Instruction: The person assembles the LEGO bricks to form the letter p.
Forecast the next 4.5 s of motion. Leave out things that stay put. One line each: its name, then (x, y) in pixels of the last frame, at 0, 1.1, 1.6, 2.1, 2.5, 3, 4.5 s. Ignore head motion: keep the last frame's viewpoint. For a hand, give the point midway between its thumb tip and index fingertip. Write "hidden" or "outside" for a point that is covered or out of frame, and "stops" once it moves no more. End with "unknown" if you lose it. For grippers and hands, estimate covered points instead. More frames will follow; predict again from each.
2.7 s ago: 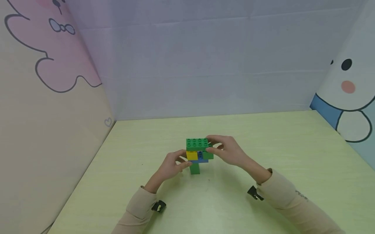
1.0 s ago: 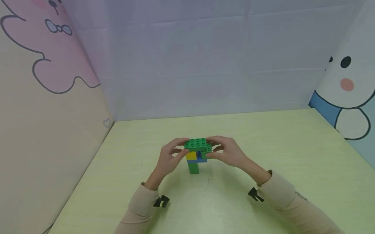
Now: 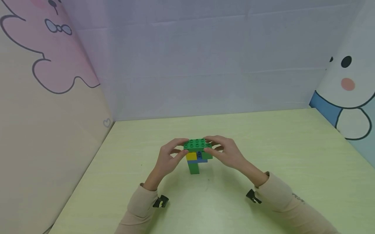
long green 2x4 brick: (195, 145) (195, 145) (195, 146) (195, 146) (195, 146) (195, 146) (205, 135)
green, blue and yellow brick assembly: (197, 160) (197, 160) (197, 160) (197, 160) (198, 160) (198, 161) (206, 153)
left hand: (188, 146) (187, 146) (187, 147) (187, 148) (187, 147) (187, 149) (197, 137)
right hand: (203, 145) (202, 144) (203, 145) (202, 145) (203, 145) (203, 145) (214, 136)

